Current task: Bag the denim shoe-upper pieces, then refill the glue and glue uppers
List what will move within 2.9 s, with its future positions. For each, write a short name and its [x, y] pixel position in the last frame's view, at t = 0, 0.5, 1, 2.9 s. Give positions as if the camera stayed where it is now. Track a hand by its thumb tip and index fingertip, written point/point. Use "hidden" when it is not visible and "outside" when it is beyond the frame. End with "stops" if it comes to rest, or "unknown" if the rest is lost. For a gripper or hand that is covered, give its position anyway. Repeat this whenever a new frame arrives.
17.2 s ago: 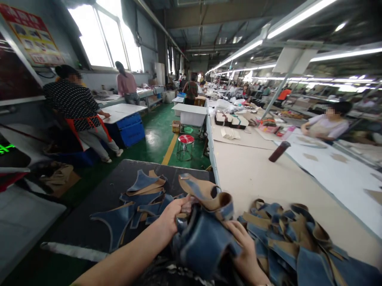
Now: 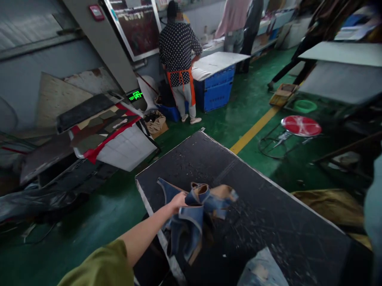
translucent plastic bag: [263, 270] [263, 270] [263, 270] outside

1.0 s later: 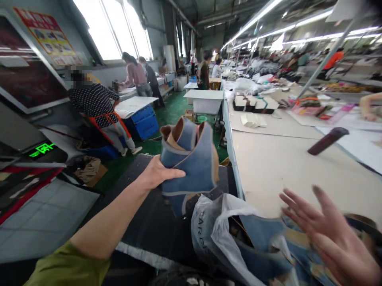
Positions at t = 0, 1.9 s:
translucent plastic bag: [230, 238] [183, 230]
bunch of blue denim shoe uppers: [188, 164] [229, 227]
left hand: [184, 176]/[184, 163] [201, 200]/[194, 204]
right hand: [298, 232]/[309, 186] [194, 255]/[200, 240]

